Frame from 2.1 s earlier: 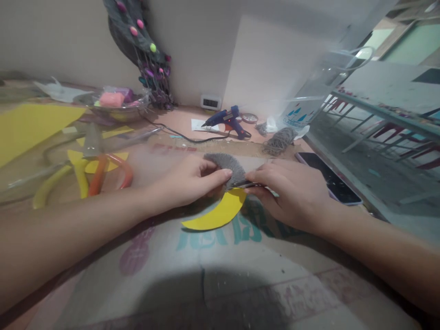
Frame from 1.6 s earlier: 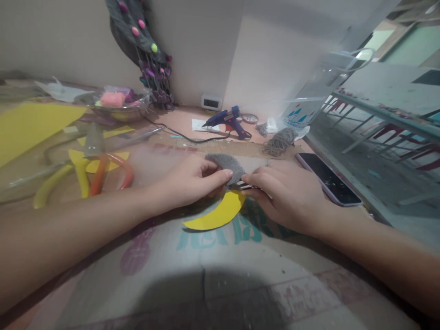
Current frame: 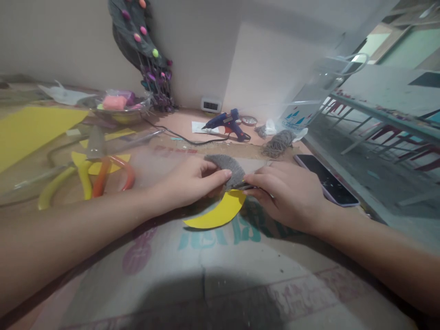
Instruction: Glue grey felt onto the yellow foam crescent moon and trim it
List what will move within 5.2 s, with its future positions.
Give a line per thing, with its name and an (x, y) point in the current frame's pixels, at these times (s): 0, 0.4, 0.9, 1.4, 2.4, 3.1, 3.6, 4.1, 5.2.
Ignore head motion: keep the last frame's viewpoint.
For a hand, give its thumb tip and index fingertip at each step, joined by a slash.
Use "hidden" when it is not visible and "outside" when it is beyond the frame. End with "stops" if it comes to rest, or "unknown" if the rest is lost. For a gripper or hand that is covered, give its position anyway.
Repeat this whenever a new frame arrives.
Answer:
small black thread snips: (252, 188) (248, 187) (244, 189) (249, 187) (250, 188) (244, 189) (246, 189) (243, 190) (241, 189)

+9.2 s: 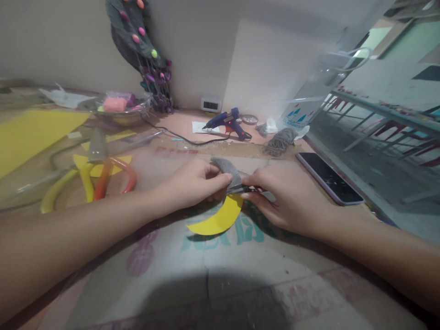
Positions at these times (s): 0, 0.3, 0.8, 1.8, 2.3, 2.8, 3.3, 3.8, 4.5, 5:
small black thread snips: (250, 190) (247, 192) (243, 193) (242, 192) (249, 191) (242, 193) (240, 192) (247, 192) (237, 196) (236, 196)
right hand: (247, 192)/(246, 187) (245, 192)/(245, 191) (245, 191)/(246, 192) (246, 189)/(245, 191) (245, 190)/(244, 189) (246, 191)/(244, 193) (247, 190)/(245, 192) (245, 192)/(244, 191) (248, 200)/(240, 193) (248, 198)/(243, 197)

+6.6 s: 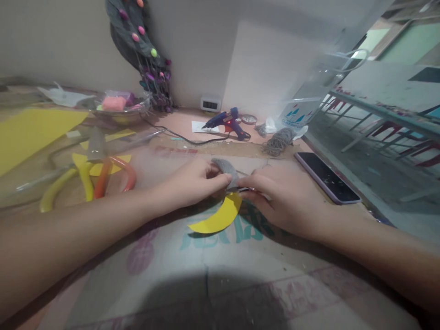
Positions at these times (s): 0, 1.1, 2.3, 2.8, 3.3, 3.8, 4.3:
yellow crescent moon partly covered in grey: (233, 195) (239, 175) (238, 176) (237, 182) (238, 187) (234, 197) (234, 198)
small black thread snips: (248, 190) (265, 171) (265, 171) (263, 173) (266, 174) (242, 190) (240, 192)
left hand: (232, 178)/(218, 196) (231, 171)/(222, 187) (231, 171)/(220, 186) (232, 165)/(225, 184) (230, 171)/(222, 183) (230, 177)/(223, 188) (231, 179)/(219, 190)
right hand: (246, 190)/(243, 188) (244, 170)/(252, 184) (244, 171)/(252, 185) (243, 175)/(249, 188) (256, 184)/(251, 172) (246, 190)/(239, 186) (245, 192)/(239, 189)

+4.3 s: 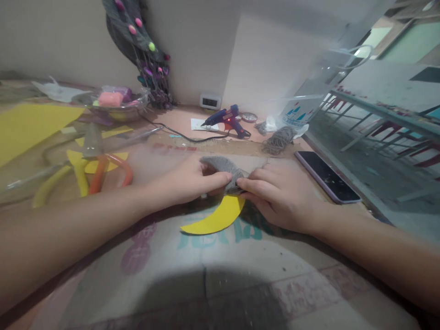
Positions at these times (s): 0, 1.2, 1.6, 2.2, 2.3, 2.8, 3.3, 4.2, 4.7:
yellow crescent moon partly covered in grey: (234, 197) (233, 196) (233, 197) (231, 197) (231, 197) (230, 196) (235, 188) (240, 168) (243, 164)
small black thread snips: (240, 191) (239, 190) (241, 191) (237, 192) (237, 192) (234, 190) (257, 176) (264, 165) (267, 162)
left hand: (230, 177)/(219, 189) (231, 177)/(218, 189) (230, 178)/(226, 189) (230, 178)/(217, 191) (229, 178)/(217, 190) (229, 178)/(217, 189) (229, 175)/(217, 188) (234, 171)/(230, 179) (225, 156)/(223, 155)
right hand: (245, 191)/(239, 187) (248, 189)/(240, 187) (243, 192)/(237, 186) (245, 193)/(237, 190) (245, 194)/(237, 189) (247, 195)/(238, 188) (251, 186)/(247, 173) (246, 166)/(257, 178) (249, 163)/(257, 176)

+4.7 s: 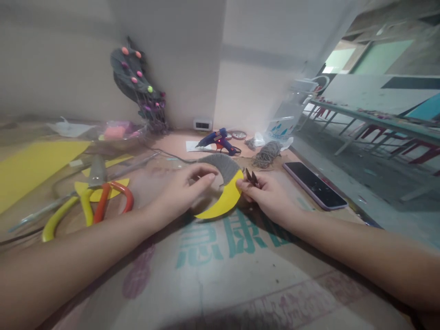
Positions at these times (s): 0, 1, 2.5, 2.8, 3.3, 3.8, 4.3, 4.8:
yellow crescent moon partly covered in grey: (231, 182) (227, 193) (222, 205) (223, 208) (224, 210) (224, 209) (226, 210) (226, 197)
small black thread snips: (251, 179) (247, 189) (241, 206) (236, 200) (231, 202) (229, 202) (234, 202) (247, 189)
left hand: (214, 176)/(214, 174) (220, 182)/(215, 193) (218, 187)/(213, 203) (219, 189)/(214, 206) (220, 191)/(213, 208) (220, 192)/(212, 208) (221, 190)/(212, 208) (223, 184)/(212, 200)
right hand: (235, 181)/(244, 191) (228, 193)/(243, 207) (239, 208)/(229, 198) (239, 197)/(228, 194) (240, 201)/(228, 197) (240, 204)/(228, 198) (239, 204)/(230, 196) (232, 193)/(240, 204)

